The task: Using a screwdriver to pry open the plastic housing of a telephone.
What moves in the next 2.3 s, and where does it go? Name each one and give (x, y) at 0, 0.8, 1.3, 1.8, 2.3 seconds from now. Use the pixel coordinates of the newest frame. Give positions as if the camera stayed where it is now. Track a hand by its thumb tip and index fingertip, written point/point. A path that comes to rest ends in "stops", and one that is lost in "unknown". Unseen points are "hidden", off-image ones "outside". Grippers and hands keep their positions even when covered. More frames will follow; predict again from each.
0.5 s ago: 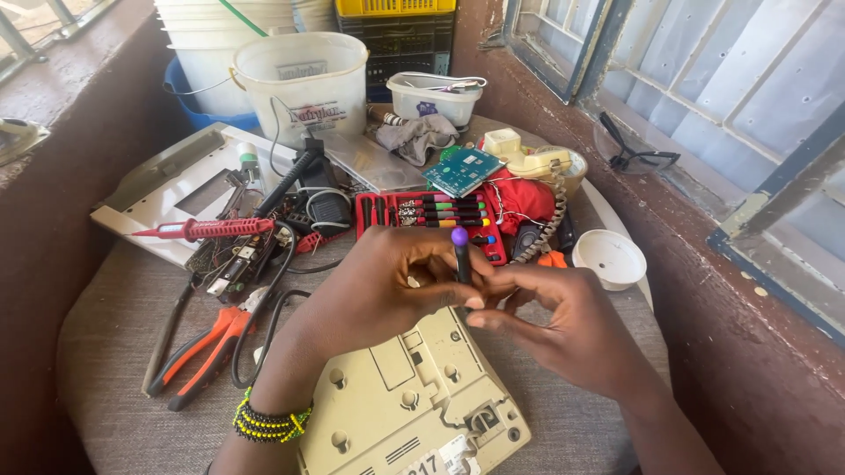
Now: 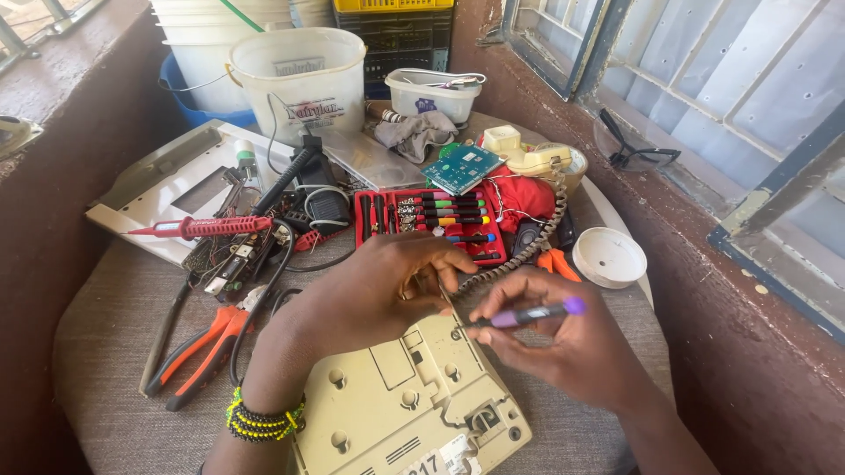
black screwdriver with purple cap: (524, 317) (533, 375) (535, 373) (530, 379) (530, 380)
left hand: (446, 304)/(472, 277) (433, 309)/(473, 293) (433, 310)/(468, 300) stops
right hand: (478, 345)/(484, 320) (498, 378)/(513, 372) (494, 376)/(506, 370) (485, 378)/(501, 379) (482, 376)/(511, 380)

